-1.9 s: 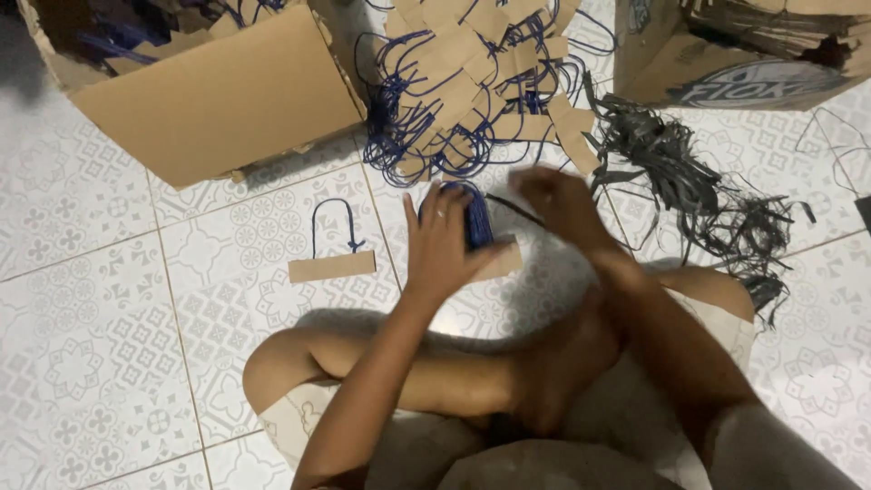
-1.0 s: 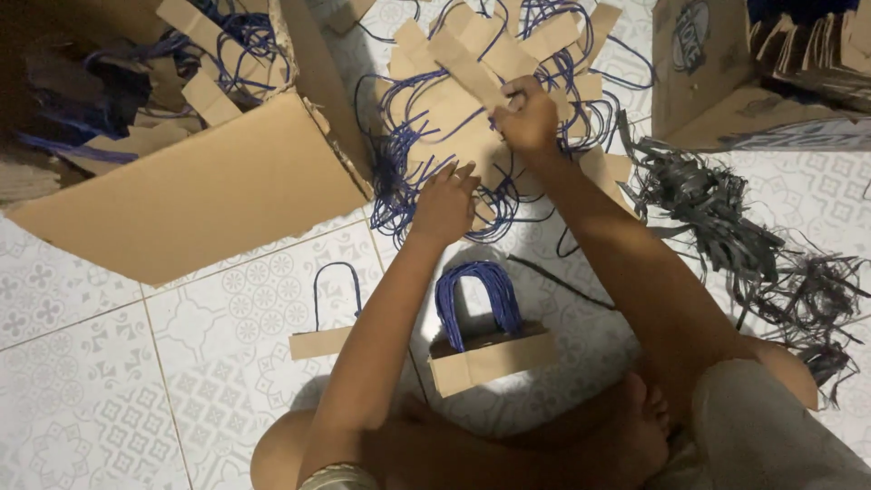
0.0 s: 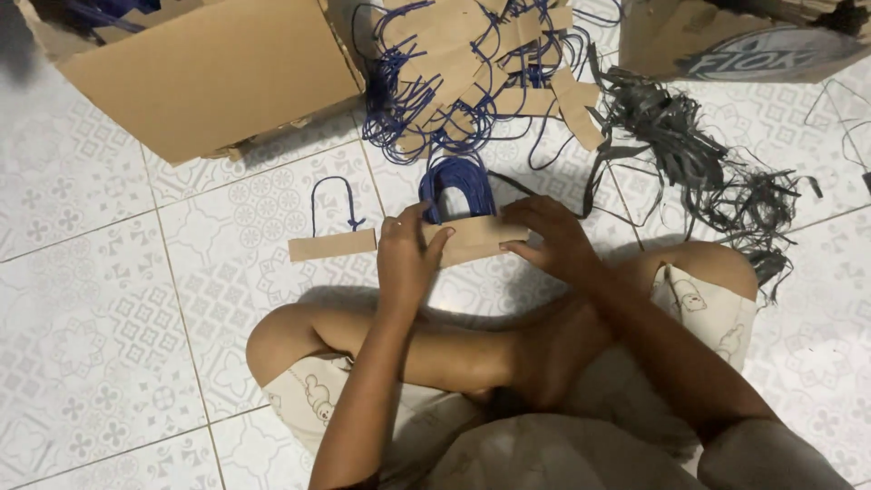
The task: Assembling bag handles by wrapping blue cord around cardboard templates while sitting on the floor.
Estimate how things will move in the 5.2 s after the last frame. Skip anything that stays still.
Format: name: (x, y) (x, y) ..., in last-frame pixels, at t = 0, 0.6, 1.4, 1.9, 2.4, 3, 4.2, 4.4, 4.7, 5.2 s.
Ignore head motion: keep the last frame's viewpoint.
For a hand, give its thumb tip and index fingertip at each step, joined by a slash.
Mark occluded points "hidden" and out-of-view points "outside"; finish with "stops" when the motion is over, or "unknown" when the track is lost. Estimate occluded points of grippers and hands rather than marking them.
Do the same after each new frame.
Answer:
large bunch of blue cord handles: hidden hidden hidden hidden hidden hidden outside (486, 17) (478, 45) (477, 79)
left hand: (452, 234)/(428, 207) (482, 270)/(463, 224) (493, 266)/(465, 229) (506, 244)/(470, 175) (446, 112)/(436, 93) (426, 117)/(434, 108) (437, 76)/(418, 53) (463, 83)/(407, 57) (472, 73)/(405, 74) (475, 140)/(451, 113)
right hand: (502, 243)/(502, 217) (504, 257)/(497, 224) (500, 262)/(496, 228) (501, 112)/(507, 107) (460, 98)/(470, 82) (458, 100)/(471, 79) (506, 24)/(515, 13) (526, 19)/(527, 7) (523, 43)/(528, 35) (526, 80)/(526, 77)

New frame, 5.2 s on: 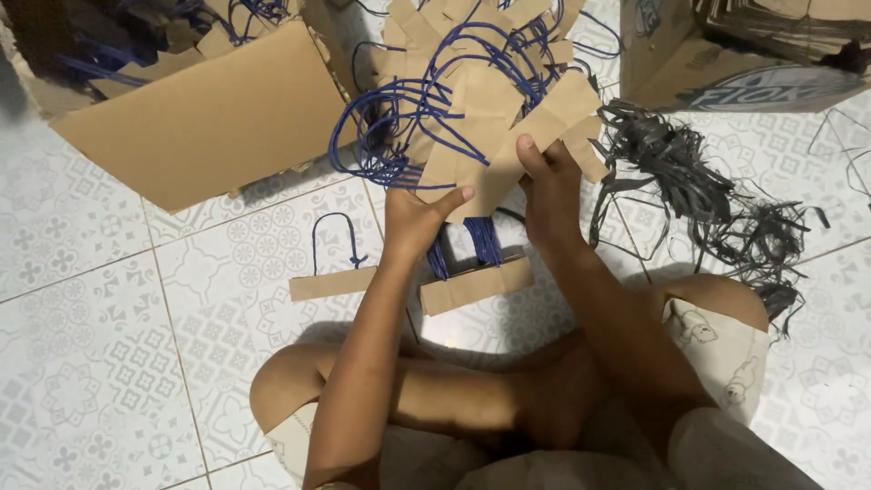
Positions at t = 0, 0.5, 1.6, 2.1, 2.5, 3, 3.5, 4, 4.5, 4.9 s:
large bunch of blue cord handles: (476, 136) (495, 131) (441, 170) (429, 174) (431, 177) (428, 176) (433, 166) (415, 166) (433, 166) (434, 173)
left hand: (476, 197)/(451, 169) (462, 178)/(452, 166) (447, 228)/(443, 209) (437, 204)/(430, 178) (419, 203)/(416, 177) (419, 204)/(416, 180) (457, 199)/(425, 164) (436, 192)/(435, 161) (417, 193)/(439, 184) (431, 183)/(439, 168)
right hand: (525, 138)/(525, 130) (554, 137)/(548, 149) (463, 212)/(482, 151) (499, 171)/(490, 175) (517, 156)/(497, 147) (461, 197)/(472, 150) (469, 194)/(478, 131) (528, 135)/(542, 86) (451, 230)/(449, 158) (493, 171)/(515, 105)

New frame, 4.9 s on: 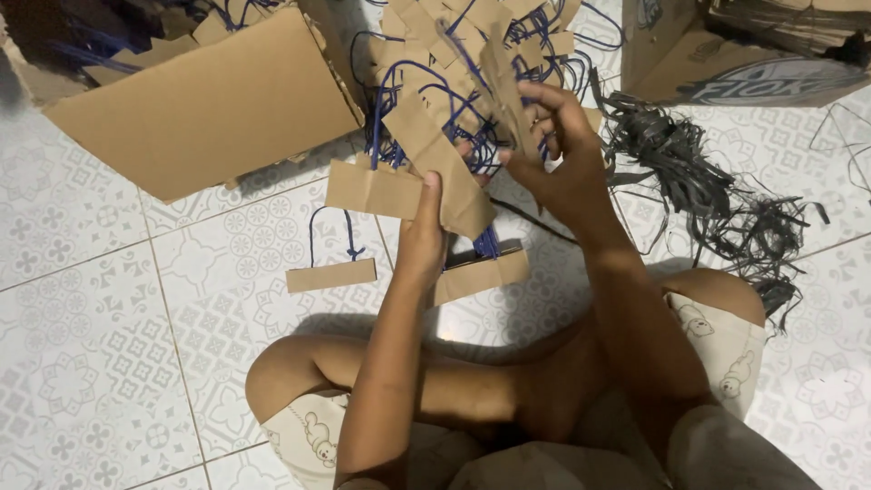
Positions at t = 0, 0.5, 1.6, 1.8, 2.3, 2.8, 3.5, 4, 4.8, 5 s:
large bunch of blue cord handles: (433, 161) (440, 148) (439, 160) (431, 178) (423, 204) (428, 202) (434, 225) (425, 237) (448, 241) (448, 244)
left hand: (430, 170)/(438, 155) (440, 149)/(447, 121) (447, 173)/(463, 145) (448, 182)/(456, 148) (377, 230)/(450, 156) (467, 250)/(452, 211) (422, 237)/(436, 215) (425, 265)/(444, 244) (419, 296)/(440, 237) (388, 258)/(429, 247)
right hand: (494, 159)/(517, 90) (465, 186)/(483, 114) (476, 166)/(491, 121) (508, 139)/(530, 96) (480, 188)/(512, 121) (456, 270)/(445, 206) (499, 254)/(525, 190) (475, 294)/(493, 189) (490, 279)/(497, 230) (505, 268)/(502, 221)

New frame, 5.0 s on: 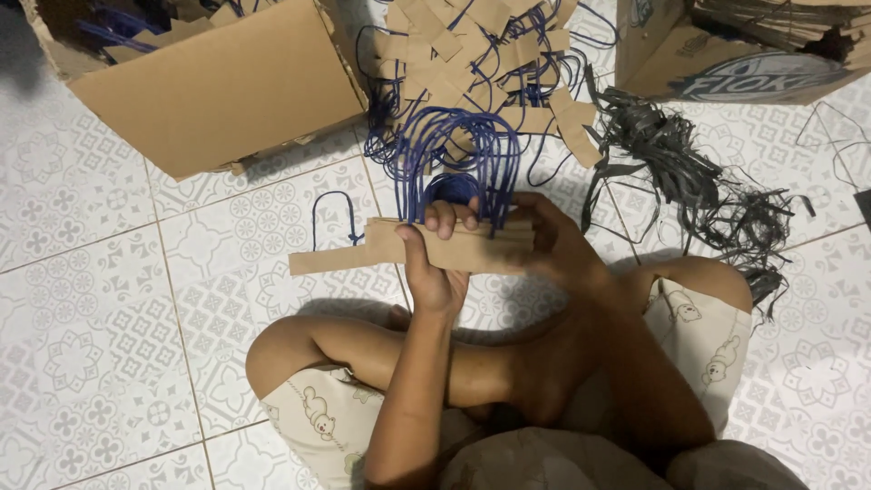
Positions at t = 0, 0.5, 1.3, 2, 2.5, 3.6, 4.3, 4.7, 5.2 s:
neat stack of blue cord handles: (456, 188) (456, 188) (456, 188) (456, 188) (456, 188) (458, 243) (456, 238) stops
large bunch of blue cord handles: (452, 223) (468, 223) (451, 246) (459, 253) (416, 216) (459, 244) hidden hidden hidden
left hand: (394, 233)/(434, 225) (429, 229)/(427, 201) (385, 232)/(423, 218) (400, 231)/(439, 242) (355, 215)/(395, 210) (469, 282)/(412, 235) (415, 258)/(416, 256) (440, 294)/(411, 244) (455, 285)/(409, 229)
right hand: (507, 248)/(504, 204) (518, 230)/(515, 217) (565, 167)/(524, 190) (546, 160)/(538, 191) (500, 213)/(485, 182) (499, 275)/(496, 223) (503, 261)/(496, 237) (511, 273)/(502, 218) (510, 255)/(511, 202)

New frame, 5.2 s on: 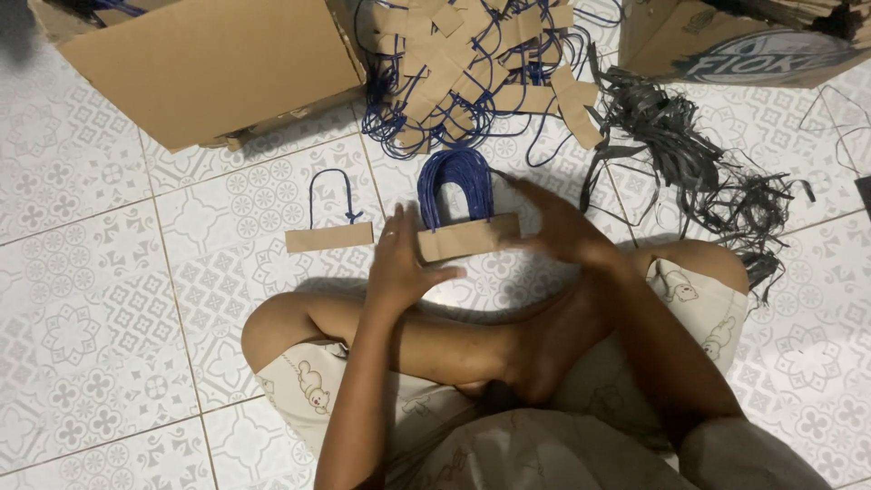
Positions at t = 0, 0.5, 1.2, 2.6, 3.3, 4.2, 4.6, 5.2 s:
small bunch of blue cord handles: hidden hidden hidden hidden hidden (461, 103) (469, 58) (490, 132)
left hand: (454, 268)/(407, 211) (396, 213)/(413, 229) (395, 222)/(413, 235) (475, 264)/(420, 198) (486, 245)/(469, 204) (436, 136)/(429, 80) (441, 91)/(442, 61) (424, 204)/(433, 118)
right hand: (510, 238)/(512, 185) (505, 183)/(502, 211) (502, 183)/(507, 199) (496, 255)/(505, 185) (481, 279)/(482, 214) (490, 97)/(494, 97) (503, 23)/(498, 12) outside

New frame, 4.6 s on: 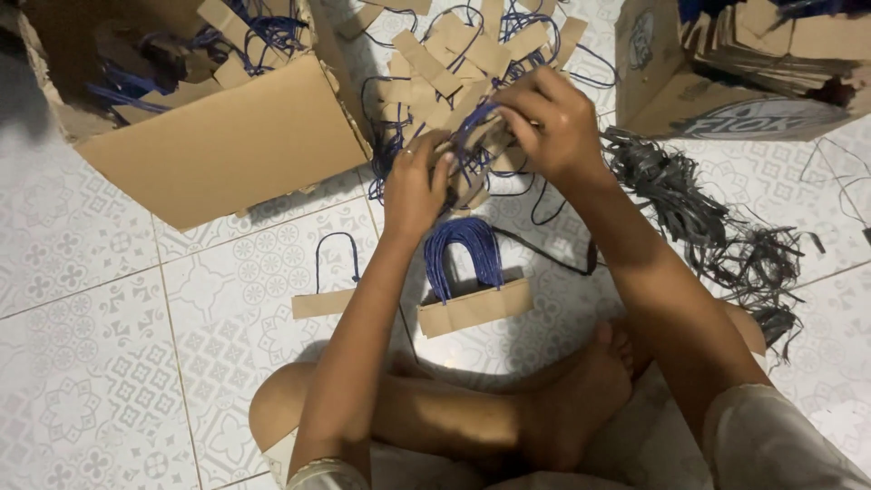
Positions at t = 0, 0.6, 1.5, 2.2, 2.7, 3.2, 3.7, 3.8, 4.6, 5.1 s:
small bunch of blue cord handles: (470, 136) (492, 222) (467, 274) (470, 307) (472, 309) (485, 303) (481, 302) (476, 303) hidden hidden
left hand: (443, 163)/(444, 136) (429, 292)/(436, 198) (448, 291)/(392, 248) (428, 323)/(426, 302) (424, 320)/(425, 304) (451, 331)/(442, 311) (446, 319)/(438, 308) (443, 316)/(434, 305) (435, 311)/(429, 296) (512, 333)/(485, 275)
right hand: (501, 108)/(496, 99) (558, 84)/(553, 61) (506, 287)/(514, 246) (508, 312)/(511, 290) (501, 329)/(509, 295) (505, 316)/(526, 281) (495, 306)/(513, 277) (493, 308)/(507, 282) (508, 312)/(504, 277) (511, 314)/(505, 278)

